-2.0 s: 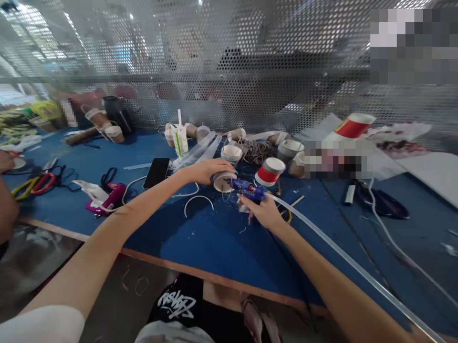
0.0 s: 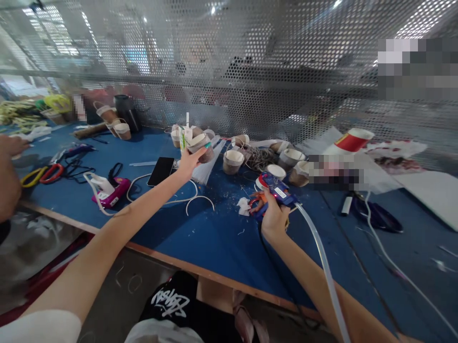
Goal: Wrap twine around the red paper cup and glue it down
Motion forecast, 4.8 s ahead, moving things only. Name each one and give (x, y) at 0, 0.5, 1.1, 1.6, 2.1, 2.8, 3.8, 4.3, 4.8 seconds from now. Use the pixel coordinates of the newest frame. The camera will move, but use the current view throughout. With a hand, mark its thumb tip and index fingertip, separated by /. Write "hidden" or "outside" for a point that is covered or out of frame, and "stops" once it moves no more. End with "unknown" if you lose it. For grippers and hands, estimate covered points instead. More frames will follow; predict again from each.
blue hot glue gun: (278, 191) (278, 194) (275, 193) (268, 191) (256, 195) (262, 199) stops
twine-wrapped cup with white trim: (200, 148) (208, 158) (217, 149) (222, 147) (222, 146) (219, 145) (221, 146) stops
left hand: (205, 148)/(199, 142) (213, 163)/(205, 156) (220, 155)/(211, 148) (220, 143)/(215, 140) unknown
right hand: (261, 184)/(261, 194) (262, 185)/(260, 200) (264, 185)/(258, 201) (251, 187)/(253, 202) (245, 192)/(246, 201) (250, 195)/(253, 200) stops

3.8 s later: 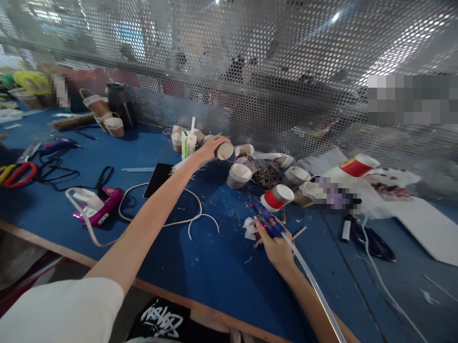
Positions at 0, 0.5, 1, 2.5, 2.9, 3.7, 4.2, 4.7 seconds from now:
blue hot glue gun: (269, 222) (271, 222) (269, 222) (272, 227) (306, 225) (315, 224) (313, 221) (289, 213)
red paper cup: (276, 198) (276, 198) (276, 198) (276, 198) (276, 198) (275, 196) (236, 224) (194, 241)
right hand: (254, 218)/(257, 222) (254, 219)/(256, 221) (254, 218)/(256, 222) (259, 220)/(262, 225) (290, 215)/(282, 222) (298, 213)/(294, 221) (295, 209)/(288, 217) (273, 208)/(280, 217)

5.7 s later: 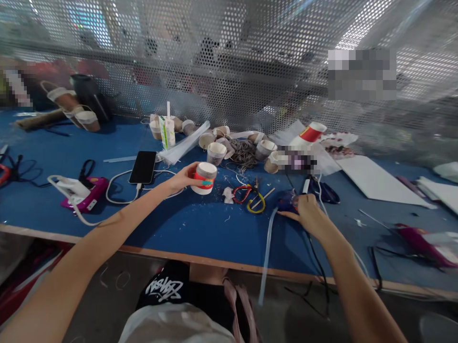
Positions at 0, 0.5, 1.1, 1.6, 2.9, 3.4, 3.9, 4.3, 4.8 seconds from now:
red paper cup: (204, 178) (205, 177) (198, 172) (200, 173) (200, 174) (213, 188) stops
scissors with red and yellow handles: (249, 197) (249, 197) (260, 193) stops
crumpled white scrap: (228, 195) (228, 195) (228, 195) (243, 176) (240, 174) stops
left hand: (206, 185)/(207, 168) (209, 185)/(203, 167) (203, 177)/(196, 163) (204, 180)/(196, 164) (205, 181)/(196, 166) (213, 198)/(212, 175) stops
right hand: (275, 204)/(293, 204) (235, 213)/(230, 194) (250, 198)/(245, 185) (250, 181)/(239, 178) unknown

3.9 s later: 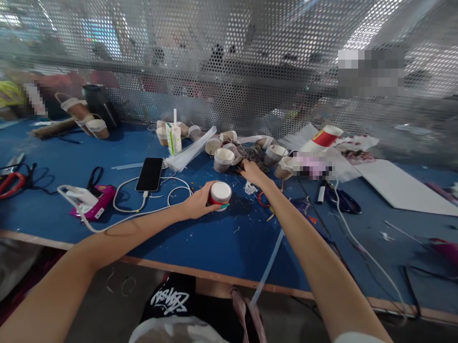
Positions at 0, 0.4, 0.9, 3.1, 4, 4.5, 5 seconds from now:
tangled bundle of twine: (250, 154) (249, 158) (253, 161) (259, 161) (249, 162) stops
length of twine: hidden hidden hidden (255, 139) (228, 120) (232, 124) (246, 161)
left hand: (221, 206)/(219, 183) (220, 205)/(218, 183) (220, 205)/(217, 182) (255, 134)/(259, 130) (216, 85)/(210, 83) (220, 119)/(231, 108) (251, 167)/(244, 161)

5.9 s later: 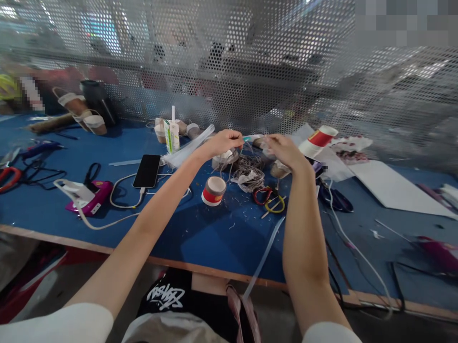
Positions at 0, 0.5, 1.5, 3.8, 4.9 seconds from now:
red paper cup: (213, 191) (213, 191) (213, 191) (213, 191) outside
tangled bundle of twine: (247, 171) (248, 172) (252, 164) (252, 160) (252, 160)
length of twine: (252, 138) (244, 149) (242, 159) (243, 208) (243, 214)
left hand: (243, 141)/(239, 149) (244, 149)/(240, 151) (241, 153)/(239, 158) (192, 283)/(195, 257) outside/(200, 320)
right hand: (264, 131)/(258, 139) (238, 144)/(247, 161) (244, 160)/(245, 159) (255, 181)/(261, 196) (242, 209)/(252, 222)

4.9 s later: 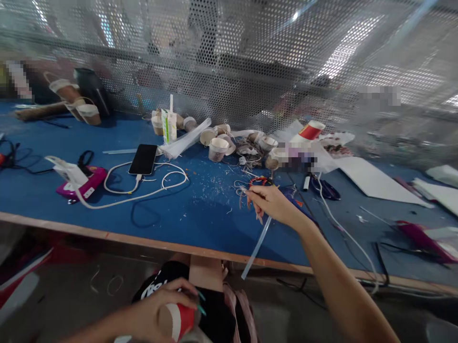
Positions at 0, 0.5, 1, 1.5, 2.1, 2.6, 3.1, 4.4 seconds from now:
red paper cup: (179, 320) (221, 158) (230, 160) (218, 170) (220, 181) (223, 171) stops
length of twine: (243, 192) (249, 194) (246, 191) (241, 186) (237, 180) stops
left hand: outside/(199, 305) (212, 145)/(221, 149) (232, 165)/(232, 148) (226, 176)/(219, 146) (222, 180)/(226, 160) (223, 172)/(223, 152) (224, 178)/(223, 158) (222, 169)/(220, 159)
right hand: (240, 192)/(250, 204) (230, 163)/(228, 174) (228, 162)/(223, 166) unknown

